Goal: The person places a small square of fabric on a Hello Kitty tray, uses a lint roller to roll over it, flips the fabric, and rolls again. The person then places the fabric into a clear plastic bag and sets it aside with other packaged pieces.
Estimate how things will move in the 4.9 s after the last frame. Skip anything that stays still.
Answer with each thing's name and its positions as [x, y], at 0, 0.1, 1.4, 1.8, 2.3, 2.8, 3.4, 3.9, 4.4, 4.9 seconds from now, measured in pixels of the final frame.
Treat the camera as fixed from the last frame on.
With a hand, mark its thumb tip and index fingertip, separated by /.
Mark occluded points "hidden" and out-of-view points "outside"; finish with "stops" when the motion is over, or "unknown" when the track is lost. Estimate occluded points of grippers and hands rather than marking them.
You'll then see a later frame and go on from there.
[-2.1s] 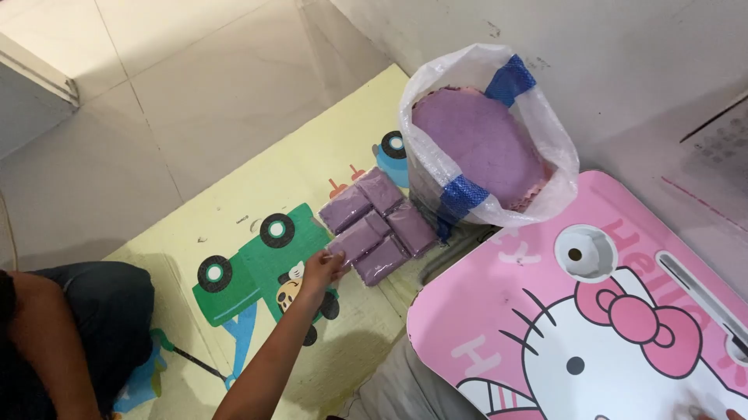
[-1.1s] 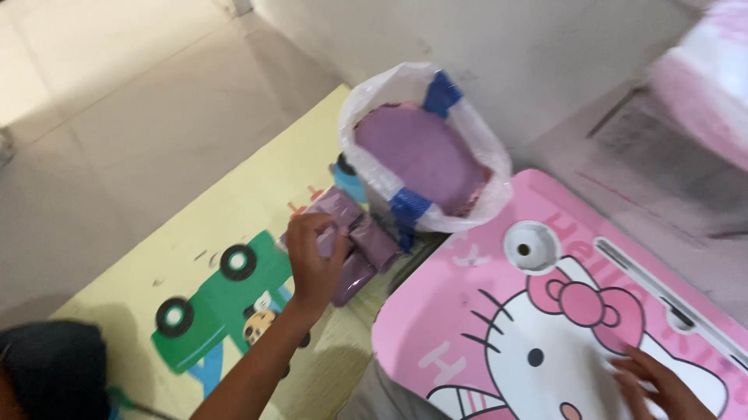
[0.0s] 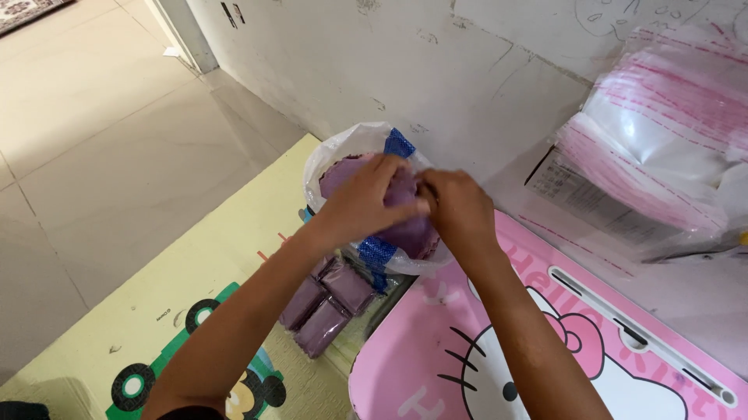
purple and gray scalloped cloth: [402, 196] [400, 193] outside outside outside outside outside outside outside outside
blue lint roller: hidden hidden outside outside outside outside outside [592, 386] outside [631, 401]
left hand: [421, 215]/[406, 173] [404, 210]/[397, 164] [571, 412]/[604, 367] outside/[573, 398] outside/[585, 392] outside/[588, 393] outside/[591, 381] [522, 359]/[558, 328] outside/[572, 375] outside/[571, 373]
right hand: [425, 187]/[421, 190] [422, 174]/[418, 173] outside/[676, 399] outside outside outside outside outside/[615, 410] outside outside/[660, 419]

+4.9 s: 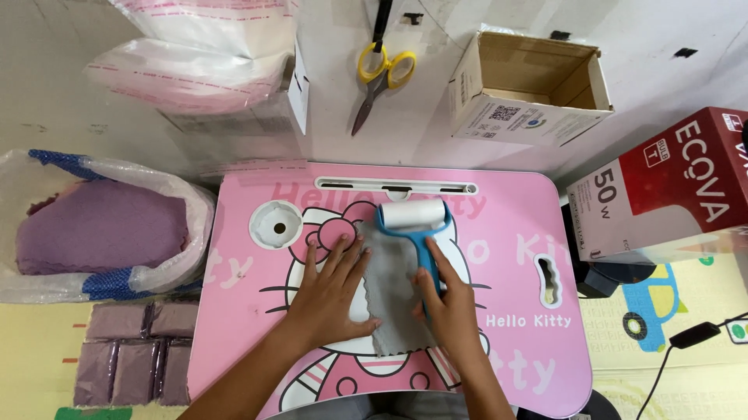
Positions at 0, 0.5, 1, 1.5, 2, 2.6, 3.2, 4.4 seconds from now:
blue lint roller: [418, 237] [463, 362] [398, 309] [448, 355] [384, 239] [444, 365] [425, 247] [435, 349]
left hand: [381, 324]/[370, 250] [380, 322]/[369, 250] [347, 269]/[358, 242] [379, 320]/[367, 246] [335, 270]/[332, 224] [377, 311]/[368, 249] [377, 311]/[366, 249] [373, 298]/[367, 252]
right hand: [422, 271]/[429, 237] [493, 398]/[486, 372] [426, 337]/[413, 315] [467, 395]/[467, 368] [399, 272]/[397, 245] [445, 413]/[459, 381] [428, 286]/[427, 257] [464, 387]/[451, 368]

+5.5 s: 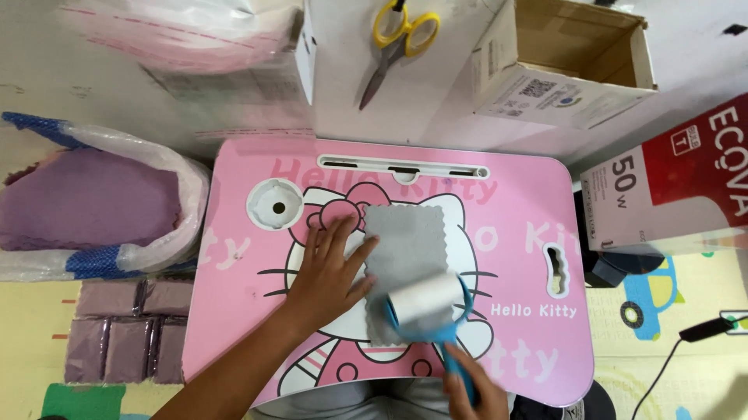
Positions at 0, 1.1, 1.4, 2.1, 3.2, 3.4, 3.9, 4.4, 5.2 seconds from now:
purple and gray scalloped cloth: [406, 259] [407, 262] [410, 275] [410, 279] [410, 279] [410, 279] [410, 279] [414, 273] [418, 249]
blue lint roller: [438, 327] [437, 299] [479, 260] outside [592, 43] [590, 47] [607, 63] stops
left hand: [372, 273]/[376, 237] [375, 271]/[376, 238] [378, 274]/[378, 240] [376, 275]/[376, 242] [374, 272]/[375, 239] [374, 272]/[375, 237] [373, 244]/[373, 211] [371, 216]/[373, 207] [384, 217]/[389, 209]
right hand: [451, 374]/[446, 346] [447, 348]/[444, 316] unknown

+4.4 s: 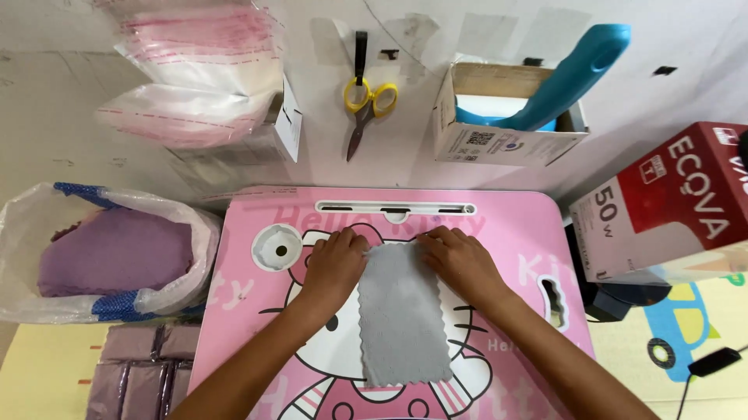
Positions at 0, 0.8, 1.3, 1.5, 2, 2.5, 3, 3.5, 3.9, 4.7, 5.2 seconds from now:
purple and gray scalloped cloth: [403, 313] [399, 288] [400, 298] [400, 302] [400, 303] [399, 303] [399, 303] [400, 298] [393, 308] [390, 304] [391, 300]
blue lint roller: [533, 110] [533, 110] [533, 110] [533, 110] [533, 110] [533, 110] [533, 110] [533, 110] [533, 110] [528, 88] [645, 26]
left hand: [360, 258]/[362, 249] [362, 258]/[366, 251] [364, 326]/[370, 322] [362, 331]/[368, 329] [360, 330]/[366, 332] [356, 329]/[366, 334] [344, 335]/[361, 333] [339, 317]/[351, 314] [353, 296]/[356, 271] [373, 348]/[353, 272] [374, 342]/[352, 271]
right hand: [425, 257]/[421, 243] [442, 254]/[439, 248] [442, 325]/[436, 314] [442, 328]/[437, 320] [442, 329]/[437, 326] [438, 330]/[434, 328] [451, 331]/[437, 328] [433, 361]/[426, 341] [375, 398]/[365, 365] [582, 98]/[517, 101] [672, 79]/[721, 51]

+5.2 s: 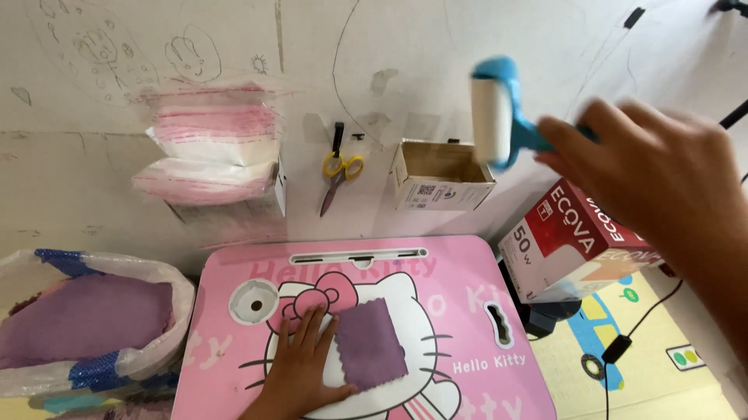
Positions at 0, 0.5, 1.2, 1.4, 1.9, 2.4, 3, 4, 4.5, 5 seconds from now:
blue lint roller: [520, 126] [446, 365] [379, 333] [394, 358] [398, 369] [391, 365] [398, 362] [383, 351] [420, 410] [395, 341]
right hand: [537, 154]/[555, 141] [482, 398]/[472, 364] [397, 366]/[395, 330] [414, 394]/[410, 357] [424, 399]/[416, 363] [415, 395]/[408, 360] [406, 398]/[407, 361] [408, 371]/[398, 344] outside/[437, 405] [402, 377]/[407, 341]

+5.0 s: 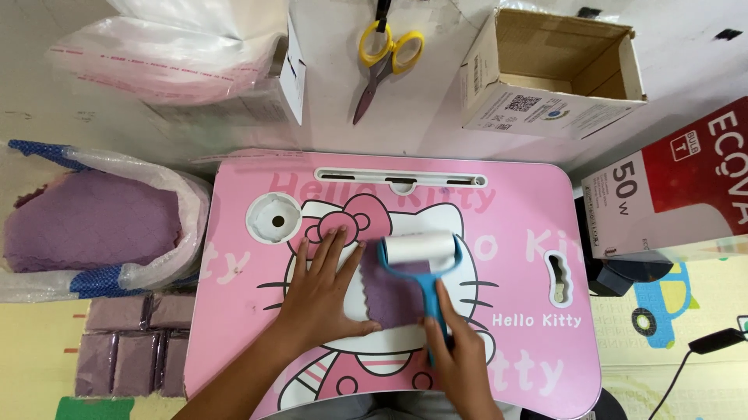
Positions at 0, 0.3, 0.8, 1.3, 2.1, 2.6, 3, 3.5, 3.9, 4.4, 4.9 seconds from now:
purple and gray scalloped cloth: [395, 287] [394, 287] [394, 278] [396, 286] [401, 293] [439, 287] [408, 283] [403, 278] [395, 284] [394, 284] [401, 278]
blue lint roller: [425, 272] [425, 277] [444, 323] [417, 287] [501, 334] [523, 320] [525, 324] [448, 340] [412, 285] [419, 296] [432, 343]
left hand: [378, 328]/[361, 243] [378, 328]/[360, 243] [377, 330]/[361, 243] [376, 330]/[358, 243] [400, 279]/[436, 274] [422, 256]/[436, 261] [350, 285]/[373, 282] [363, 291]/[382, 281] [333, 269]/[351, 242] [355, 287]/[355, 245] [376, 320]/[370, 254]
right hand: [430, 323]/[441, 283] [435, 329]/[444, 290] [467, 365]/[464, 329] [443, 324]/[439, 288] [524, 382]/[526, 349] [538, 368]/[541, 339] [542, 375]/[543, 343] [472, 382]/[471, 350] [434, 323]/[435, 291] [439, 339]/[444, 306] [439, 398]/[448, 361]

